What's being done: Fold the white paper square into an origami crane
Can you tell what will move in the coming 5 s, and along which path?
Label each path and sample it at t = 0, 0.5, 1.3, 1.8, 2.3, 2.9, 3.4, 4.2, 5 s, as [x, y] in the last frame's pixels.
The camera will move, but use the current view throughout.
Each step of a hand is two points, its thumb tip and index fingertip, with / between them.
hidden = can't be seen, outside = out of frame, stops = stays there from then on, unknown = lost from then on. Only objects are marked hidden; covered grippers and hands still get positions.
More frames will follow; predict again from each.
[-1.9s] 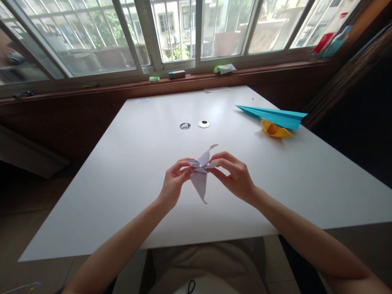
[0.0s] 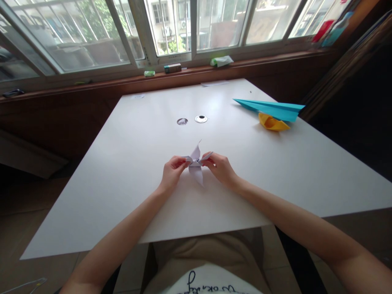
left hand: [190, 162]/[189, 162] [192, 163]/[190, 162] [188, 160]/[186, 160] [189, 160]/[190, 158] [190, 162]/[193, 161] [189, 160]/[188, 162] [187, 160]/[189, 156] [186, 159]/[189, 158] [196, 168]/[192, 160]
right hand: [204, 161]/[202, 163] [201, 164]/[198, 166] [202, 162]/[200, 162] [202, 161]/[202, 159] [202, 162]/[202, 160] [204, 158]/[203, 155] [203, 162]/[201, 160] [200, 173]/[201, 162] [203, 167]/[204, 159]

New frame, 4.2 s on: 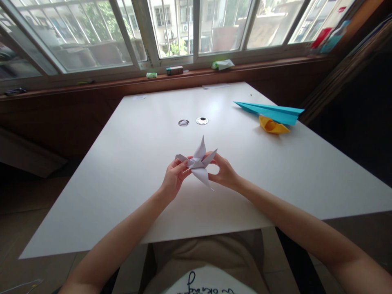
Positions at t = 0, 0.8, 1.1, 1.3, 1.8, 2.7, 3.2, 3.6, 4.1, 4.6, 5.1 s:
white paper origami crane: [198, 164] [201, 160] [202, 162] [210, 154] [330, 132] [306, 137] [310, 128] [204, 162] [199, 161] [203, 165] [201, 172]
left hand: [188, 160]/[191, 159] [197, 168]/[194, 161] [197, 169]/[195, 163] [198, 170]/[195, 159] [196, 169]/[195, 162] [193, 167]/[192, 160] [194, 167]/[195, 161] [202, 173]/[199, 165] [195, 164]/[192, 166] [199, 170]/[200, 169] [194, 170]/[194, 167]
right hand: [201, 174]/[202, 163] [205, 168]/[205, 160] [212, 156]/[211, 155] [219, 147]/[220, 147] [348, 139]/[351, 134] [316, 142]/[332, 137] [311, 134]/[318, 134] [215, 158]/[216, 155] [206, 161]/[206, 160] [217, 154]/[210, 150] [210, 164]/[217, 170]

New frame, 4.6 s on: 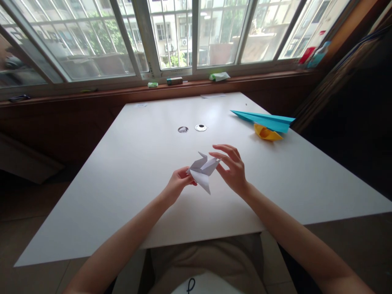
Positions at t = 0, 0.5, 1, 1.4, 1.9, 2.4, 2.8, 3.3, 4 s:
white paper origami crane: [202, 170] [201, 176] [200, 183] [194, 163] [200, 167] [198, 172] [198, 169] stops
left hand: [199, 174]/[200, 174] [194, 174]/[194, 171] [192, 175]/[193, 173] [187, 163]/[187, 161] [194, 170]/[190, 162] [195, 171]/[193, 172] [190, 165]/[189, 167] [191, 167]/[190, 169] [192, 171]/[192, 173]
right hand: [215, 160]/[209, 155] [209, 169]/[216, 175] [212, 179]/[224, 181] [210, 160]/[216, 174] [208, 164]/[207, 163] [204, 172]/[205, 175] [209, 165]/[207, 168] [208, 167]/[206, 167] [206, 167]/[203, 167]

